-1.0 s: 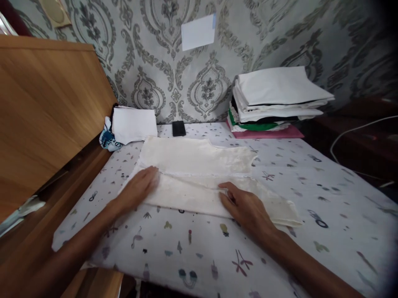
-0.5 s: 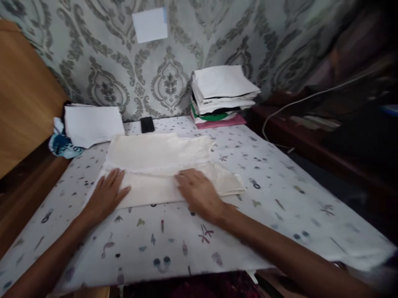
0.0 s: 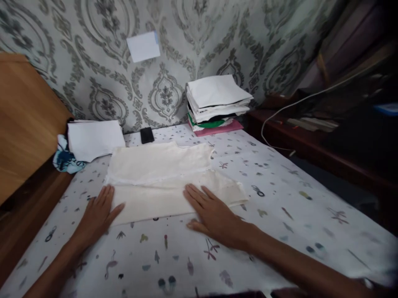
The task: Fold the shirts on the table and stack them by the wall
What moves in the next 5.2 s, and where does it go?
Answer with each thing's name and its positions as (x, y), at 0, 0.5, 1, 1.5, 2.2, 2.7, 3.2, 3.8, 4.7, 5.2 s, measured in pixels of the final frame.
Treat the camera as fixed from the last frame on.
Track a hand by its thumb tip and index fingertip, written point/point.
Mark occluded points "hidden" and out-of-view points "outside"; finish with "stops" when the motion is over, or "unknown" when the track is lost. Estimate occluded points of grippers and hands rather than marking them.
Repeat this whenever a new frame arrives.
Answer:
cream sleeveless shirt: (163, 182) (164, 181) (165, 182) (160, 187) (156, 186) (158, 186) (154, 187) (155, 187) (161, 189) (161, 189)
left hand: (118, 206)/(113, 188) (128, 151)/(128, 148) (123, 149)/(126, 149) (109, 180)/(116, 179) (101, 195)/(99, 198) (100, 191)/(99, 188) (94, 200)/(95, 194) (98, 191)/(100, 191) (134, 176)/(128, 164) (131, 176)/(128, 167)
right hand: (188, 224)/(181, 192) (183, 147)/(180, 145) (174, 143)/(173, 142) (182, 164)/(179, 167) (182, 164)/(179, 168) (184, 165)/(180, 168) (186, 167)/(182, 171) (186, 168)/(182, 172) (163, 167)/(165, 156) (185, 155)/(189, 146)

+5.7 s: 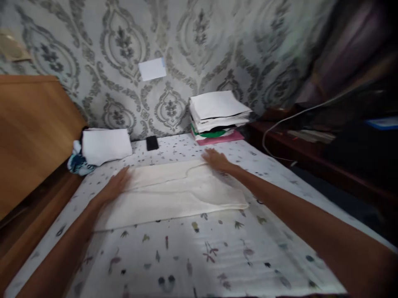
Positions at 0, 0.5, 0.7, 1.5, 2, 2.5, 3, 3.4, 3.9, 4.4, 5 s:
cream sleeveless shirt: (169, 194) (169, 194) (157, 191) (161, 193) (161, 193) (161, 193) (161, 193) (161, 193) (164, 195) (163, 193) (162, 191)
left hand: (128, 175)/(128, 167) (117, 197)/(119, 185) (101, 199)/(99, 200) (116, 190)/(117, 178) (131, 192)/(128, 181) (132, 186)/(129, 177) (133, 179)/(129, 172) (134, 178)/(129, 172) (135, 179)/(131, 173) (166, 195)/(162, 196) (164, 193)/(157, 196)
right hand: (203, 157)/(201, 151) (164, 186)/(161, 179) (168, 181)/(167, 181) (152, 186)/(153, 180) (150, 191)/(160, 174) (175, 175)/(182, 166) (179, 170)/(187, 161) (195, 162)/(197, 158) (247, 215)/(235, 204) (242, 195)/(240, 201) (243, 197)/(248, 201)

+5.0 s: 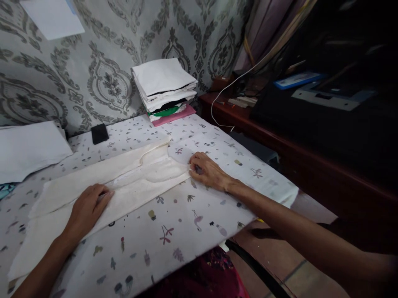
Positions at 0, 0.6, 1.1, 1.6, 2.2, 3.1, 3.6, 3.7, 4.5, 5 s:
cream sleeveless shirt: (115, 189) (122, 186) (122, 186) (122, 186) (119, 189) (108, 195) (123, 187) (120, 189) (122, 188) (117, 191)
left hand: (112, 192)/(108, 197) (114, 191)/(111, 192) (73, 205)/(68, 191) (88, 202)/(88, 186) (78, 205)/(78, 190) (140, 177)/(141, 160) (144, 145)/(146, 147) (137, 149)/(138, 151) (51, 204)/(65, 198) (46, 184)/(51, 173)
right hand: (192, 171)/(195, 173) (151, 197)/(138, 183) (135, 208)/(126, 186) (130, 187)/(122, 177) (133, 167)/(131, 170) (196, 172)/(195, 164) (200, 173)/(193, 159) (199, 172)/(190, 166) (138, 163)/(132, 166) (111, 169)/(113, 159)

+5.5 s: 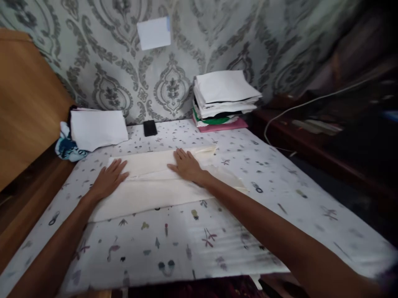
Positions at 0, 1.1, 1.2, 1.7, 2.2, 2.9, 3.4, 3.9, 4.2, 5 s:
cream sleeveless shirt: (159, 182) (171, 181) (171, 182) (173, 180) (173, 174) (145, 180) (138, 180) (142, 180) (138, 181) (136, 182)
left hand: (126, 173)/(125, 162) (208, 149)/(209, 146) (209, 149)/(209, 146) (208, 149)/(208, 147) (207, 140)/(209, 138) (150, 151)/(151, 150) (144, 153)/(144, 149) (140, 158)/(141, 157) (148, 156)/(151, 151) (165, 175)/(150, 159)
right hand: (169, 164)/(174, 153) (243, 182)/(240, 178) (242, 182)/(235, 169) (248, 186)/(249, 185) (240, 167)/(242, 160) (148, 189)/(141, 183) (145, 193)/(142, 197) (141, 199)/(138, 204) (154, 176)/(149, 175) (160, 163)/(159, 154)

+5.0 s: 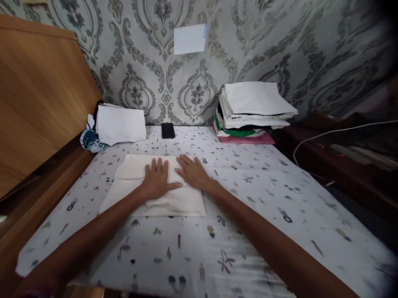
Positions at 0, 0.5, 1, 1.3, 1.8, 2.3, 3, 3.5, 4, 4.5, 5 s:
cream sleeveless shirt: (159, 185) (159, 185) (159, 185) (159, 185) (158, 185) (164, 183) (154, 188) (152, 181) (157, 181) (157, 181) (150, 185)
left hand: (181, 180)/(166, 160) (155, 201)/(158, 200) (157, 201)/(158, 200) (175, 176)/(166, 158) (172, 176)/(162, 161) (182, 175)/(168, 161) (141, 153)/(153, 163) (145, 166)/(143, 166) (167, 173)/(172, 163) (174, 149)/(174, 142) (161, 160)/(155, 158)
right hand: (176, 167)/(176, 157) (166, 183)/(168, 172) (165, 189)/(168, 171) (165, 190)/(168, 173) (191, 172)/(193, 171) (194, 172)/(192, 165) (154, 163)/(155, 159) (133, 192)/(129, 186) (122, 210)/(123, 197) (123, 208)/(122, 194) (171, 201)/(176, 201)

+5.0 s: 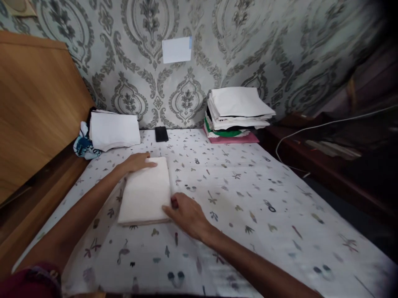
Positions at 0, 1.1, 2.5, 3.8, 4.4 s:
cream sleeveless shirt: (147, 190) (181, 193) (182, 192) (245, 89) (239, 98)
left hand: (156, 165)/(150, 163) (181, 182)/(178, 168) (168, 184)/(161, 169) unknown
right hand: (167, 204)/(172, 203) (190, 176)/(185, 168) (209, 199)/(211, 189) (282, 86)/(269, 84) (248, 91)/(248, 85)

